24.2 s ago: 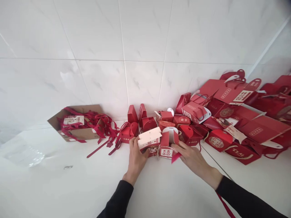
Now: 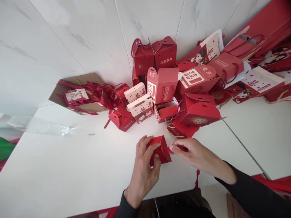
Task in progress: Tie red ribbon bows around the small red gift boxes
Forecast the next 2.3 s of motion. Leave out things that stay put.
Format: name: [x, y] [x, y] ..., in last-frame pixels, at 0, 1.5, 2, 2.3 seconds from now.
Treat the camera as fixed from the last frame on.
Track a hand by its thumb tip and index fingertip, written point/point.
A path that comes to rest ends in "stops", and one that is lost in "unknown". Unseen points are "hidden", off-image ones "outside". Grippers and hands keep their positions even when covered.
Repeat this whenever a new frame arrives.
red ribbon: [171, 151] [151, 152] [147, 152] [134, 151]
left hand: [153, 155]/[161, 146] [149, 157]/[144, 148] [142, 150]/[145, 153] [109, 150]/[114, 154]
right hand: [170, 145]/[182, 155] [154, 151]/[156, 156] [153, 153]/[151, 146] [159, 158]/[156, 136]

